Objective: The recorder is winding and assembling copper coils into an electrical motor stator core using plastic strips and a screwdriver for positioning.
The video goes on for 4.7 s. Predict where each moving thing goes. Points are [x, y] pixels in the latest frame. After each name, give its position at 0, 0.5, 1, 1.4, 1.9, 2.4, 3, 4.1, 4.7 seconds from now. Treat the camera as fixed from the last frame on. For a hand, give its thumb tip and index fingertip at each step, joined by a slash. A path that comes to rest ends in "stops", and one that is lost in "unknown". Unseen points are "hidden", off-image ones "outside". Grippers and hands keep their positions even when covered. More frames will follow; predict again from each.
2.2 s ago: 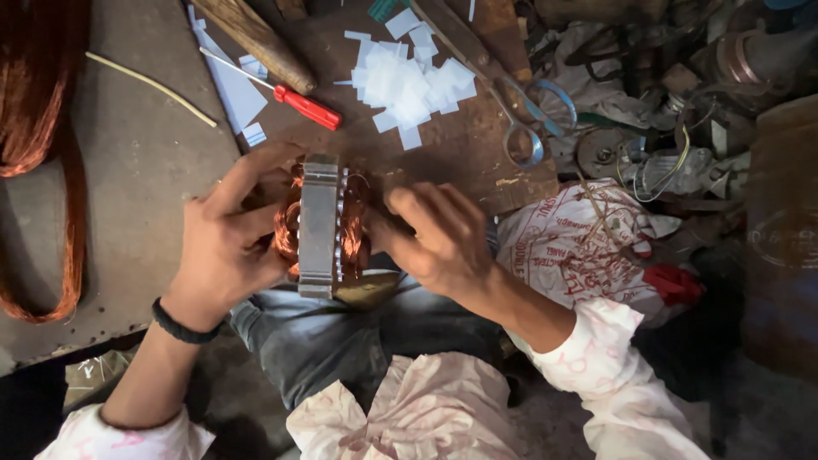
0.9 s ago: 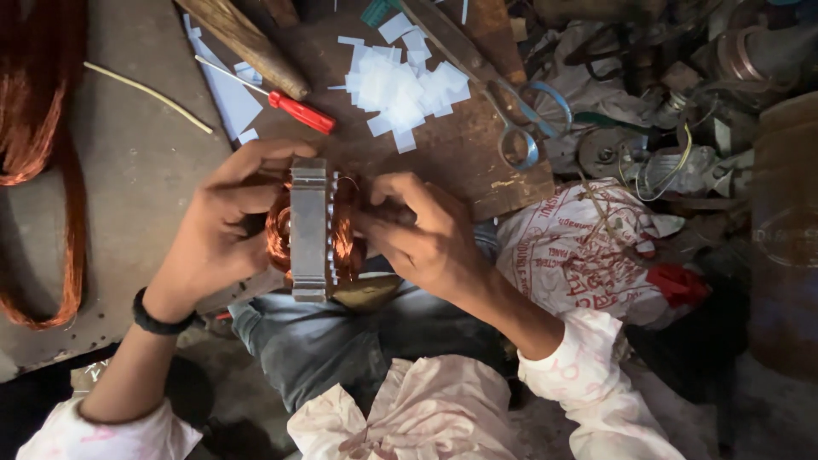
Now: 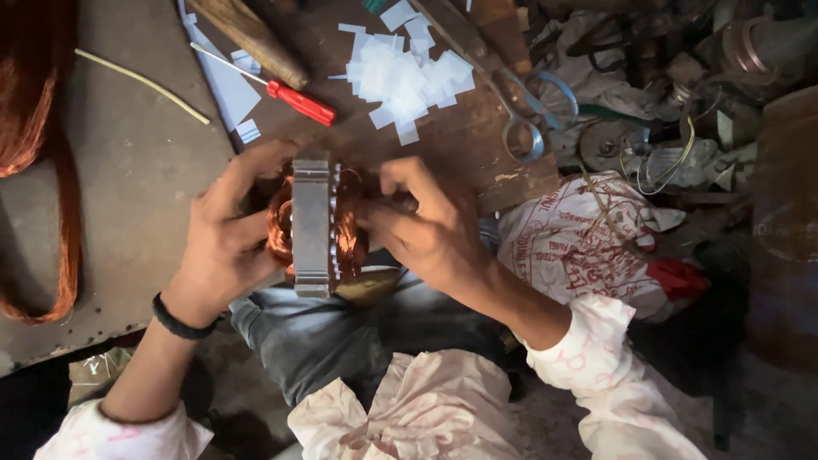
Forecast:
motor stator core with copper coils: [313, 227] [310, 228] [310, 242] [306, 242] [313, 244] [306, 236] [296, 237] [310, 237] [304, 239]
left hand: [305, 231]/[305, 197] [272, 243]/[289, 209] [266, 262]/[277, 233] [273, 246]/[283, 222] [277, 256]/[281, 230] [263, 266]/[257, 248] [271, 257]/[273, 217] [294, 247]/[293, 206] [270, 260]/[274, 233]
right hand: [368, 225]/[357, 207] [380, 227]/[360, 209] [370, 236]/[358, 226] [374, 239]/[360, 222] [374, 246]/[368, 230] [400, 241]/[368, 232] [360, 244]/[344, 221] [361, 233]/[344, 210] [371, 236]/[351, 214]

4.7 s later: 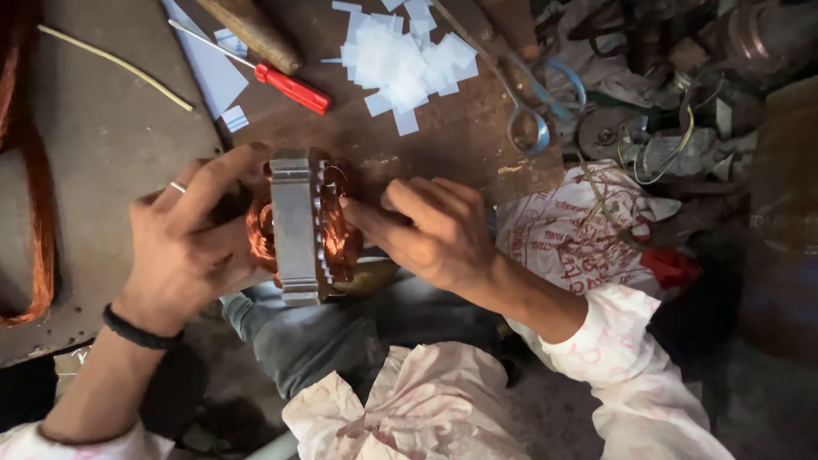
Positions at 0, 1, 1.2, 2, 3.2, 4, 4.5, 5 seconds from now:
motor stator core with copper coils: [298, 227] [301, 218] [305, 217] [308, 216] [313, 208] [297, 201] [295, 197] [301, 195]
left hand: [262, 248]/[266, 221] [276, 214]/[274, 195] [283, 210]/[282, 189] [248, 236]/[253, 219] [259, 251]/[252, 238] [294, 266]/[246, 230] [297, 259]/[250, 209] [291, 268]/[249, 215]
right hand: [368, 225]/[347, 201] [366, 226]/[340, 201] [360, 220]/[344, 201] [364, 220]/[341, 200] [379, 239]/[374, 227] [344, 201]/[341, 111] [348, 215]/[347, 132] [354, 211]/[344, 198]

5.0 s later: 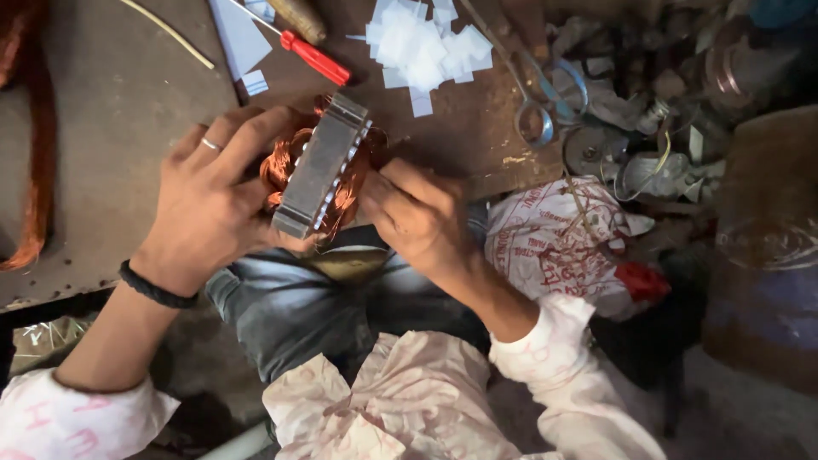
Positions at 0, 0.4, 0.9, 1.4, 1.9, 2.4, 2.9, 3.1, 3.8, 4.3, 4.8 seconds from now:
left hand: [304, 240]/[268, 185] [314, 246]/[274, 197] [313, 253]/[278, 196] [309, 252]/[273, 207] [313, 245]/[290, 187] [314, 239]/[284, 197] [323, 243]/[298, 195] [323, 239]/[296, 193] [310, 253]/[270, 211] [316, 250]/[284, 210] [317, 253]/[289, 210]
right hand: [372, 190]/[365, 175] [385, 213]/[386, 195] [422, 227]/[402, 197] [369, 181]/[373, 92] [382, 191]/[394, 103] [560, 428]/[556, 417] [379, 199]/[377, 177] [381, 200]/[375, 177] [380, 201]/[374, 180] [376, 199]/[375, 186] [375, 201]/[375, 187]

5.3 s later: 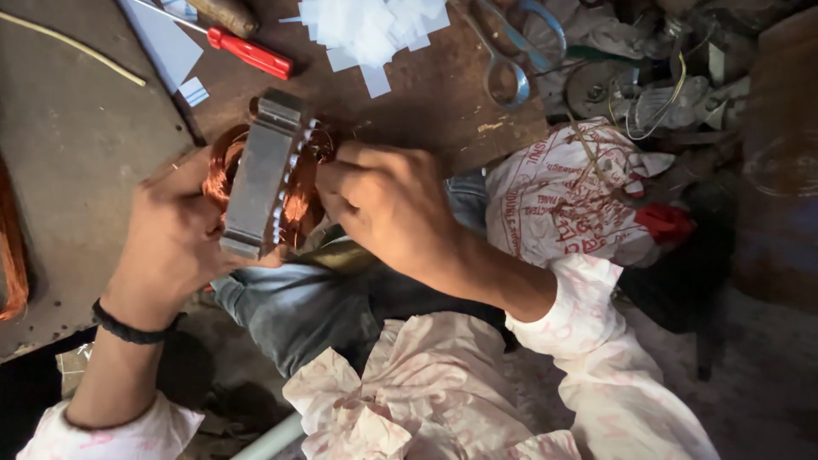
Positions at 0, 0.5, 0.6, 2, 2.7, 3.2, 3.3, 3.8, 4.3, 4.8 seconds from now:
left hand: [280, 248]/[248, 199] [289, 247]/[261, 188] [290, 246]/[261, 186] [286, 241]/[259, 195] [286, 257]/[262, 204] [290, 260]/[181, 138] [244, 224]/[186, 123] [260, 239]/[209, 108] [279, 254]/[209, 96] [274, 239]/[212, 103]
right hand: [328, 196]/[327, 187] [322, 181]/[314, 165] [321, 179]/[316, 165] [328, 190]/[313, 171] [341, 195]/[321, 176] [351, 198]/[324, 185] [341, 200]/[318, 183] [332, 196]/[315, 189] [322, 193]/[303, 179] [315, 186]/[303, 180]

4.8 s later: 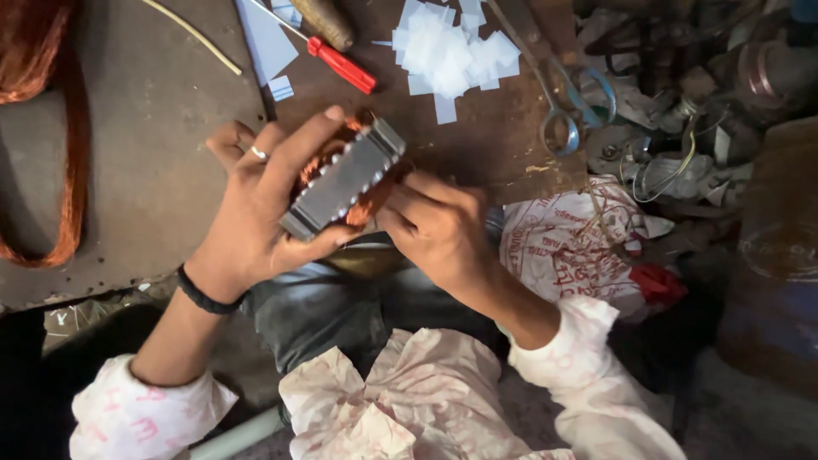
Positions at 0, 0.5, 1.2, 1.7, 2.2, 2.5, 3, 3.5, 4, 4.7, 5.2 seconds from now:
motor stator core with copper coils: [344, 178] [345, 171] [335, 160] [348, 167] [372, 145] [374, 150] [351, 147] [337, 128] [355, 160] [346, 204] [320, 181]
left hand: [356, 235]/[329, 110] [354, 230]/[319, 110] [300, 159]/[300, 95] [348, 177]/[331, 111] [420, 116]/[359, 40] [431, 123]/[368, 47] [399, 122]/[354, 71] [339, 39]/[334, 83] [409, 156]/[367, 98] [384, 206]/[370, 143] [339, 145]/[291, 48]
right hand: [386, 195]/[379, 188] [385, 194]/[377, 183] [378, 200]/[369, 188] [404, 205]/[377, 184] [419, 218]/[410, 197] [380, 214]/[371, 192] [362, 227]/[346, 192] [375, 181]/[348, 174] [412, 208]/[381, 204] [430, 253]/[420, 225] [387, 229]/[355, 228]

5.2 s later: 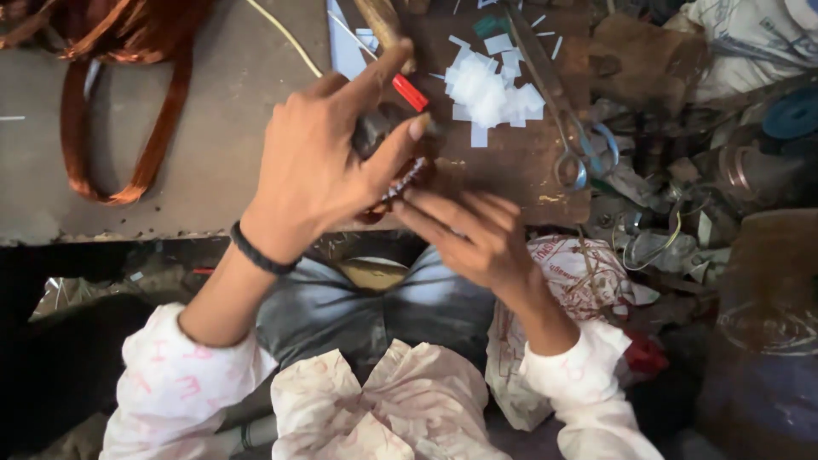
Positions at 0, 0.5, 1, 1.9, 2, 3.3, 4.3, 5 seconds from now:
motor stator core with copper coils: [387, 160] [382, 160] [383, 155] [385, 152] [405, 166] [423, 156] [404, 154] [418, 153]
left hand: [419, 128]/[400, 50] [394, 106]/[392, 75] [402, 88]/[398, 78] [407, 118]/[393, 97] [428, 137]/[412, 104] [460, 140]/[435, 131] [439, 126]/[405, 118] [450, 127]/[418, 70]
right hand: [424, 218]/[401, 209] [405, 207]/[409, 182] [408, 203]/[384, 188] [476, 191]/[466, 199] [506, 168]/[494, 117] [453, 205]/[451, 205] [423, 203]/[404, 191] [431, 199]/[427, 184]

